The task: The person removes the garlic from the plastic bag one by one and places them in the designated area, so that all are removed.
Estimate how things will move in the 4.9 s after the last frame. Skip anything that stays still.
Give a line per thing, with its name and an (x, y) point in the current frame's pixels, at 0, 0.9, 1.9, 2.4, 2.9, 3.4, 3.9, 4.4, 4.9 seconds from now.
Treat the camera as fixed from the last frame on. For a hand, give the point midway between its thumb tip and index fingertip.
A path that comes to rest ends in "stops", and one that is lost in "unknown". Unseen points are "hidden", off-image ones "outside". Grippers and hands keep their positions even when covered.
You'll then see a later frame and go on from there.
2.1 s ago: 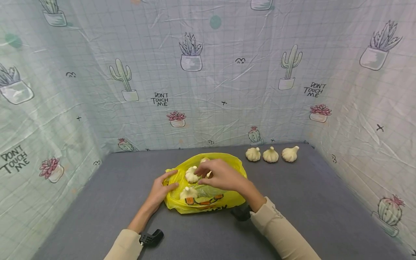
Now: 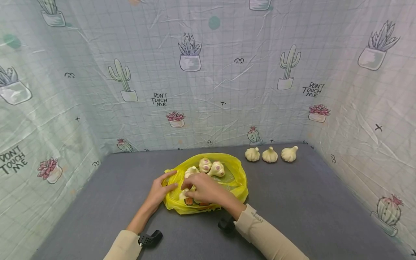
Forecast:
white garlic bulb: (185, 195) (185, 194) (192, 184) (197, 180) (208, 177) (217, 173) (227, 168) (235, 165) (241, 161)
right hand: (181, 192) (183, 190) (189, 176) (195, 173) (207, 170) (217, 168) (230, 161) (237, 157) (244, 154)

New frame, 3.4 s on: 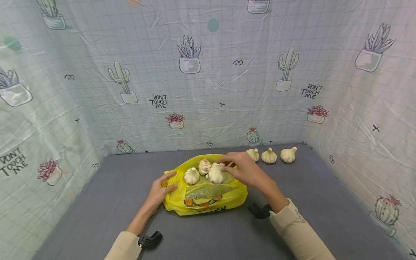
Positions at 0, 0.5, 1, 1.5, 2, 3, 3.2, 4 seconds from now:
white garlic bulb: (216, 174) (227, 169) (234, 165) (241, 162) (245, 161) (254, 159) (254, 159) (262, 159)
right hand: (217, 168) (229, 161) (236, 158) (243, 155) (248, 154) (256, 153) (258, 153) (264, 152)

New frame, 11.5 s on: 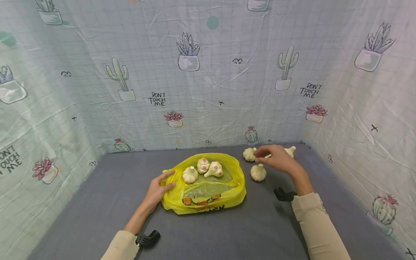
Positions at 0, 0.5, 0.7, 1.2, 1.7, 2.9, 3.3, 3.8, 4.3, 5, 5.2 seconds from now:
right hand: (254, 158) (250, 156) (247, 157) (239, 160) (228, 161) (206, 162) (200, 161) (191, 164) (190, 168) (187, 171) (187, 172)

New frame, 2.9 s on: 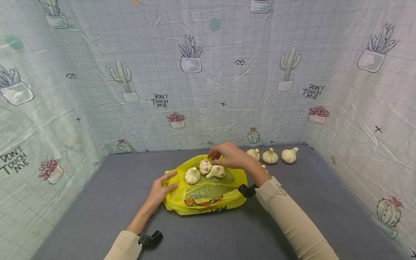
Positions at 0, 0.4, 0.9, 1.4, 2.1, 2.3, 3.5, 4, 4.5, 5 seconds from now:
white garlic bulb: (192, 176) (192, 176) (192, 176) (192, 176) (192, 176) (192, 176) (192, 175) (193, 172) (199, 169) (208, 169)
right hand: (208, 163) (202, 162) (193, 165) (192, 169) (189, 172) (189, 172) (191, 166) (194, 164) (201, 161) (211, 162)

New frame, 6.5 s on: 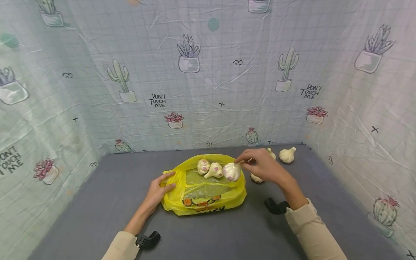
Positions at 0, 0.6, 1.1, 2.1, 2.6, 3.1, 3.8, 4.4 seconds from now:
white garlic bulb: (231, 171) (239, 169) (243, 167) (250, 164) (254, 163) (258, 163) (264, 161) (268, 160)
right hand: (236, 166) (243, 163) (247, 161) (256, 158) (259, 157) (263, 156) (269, 155) (274, 154)

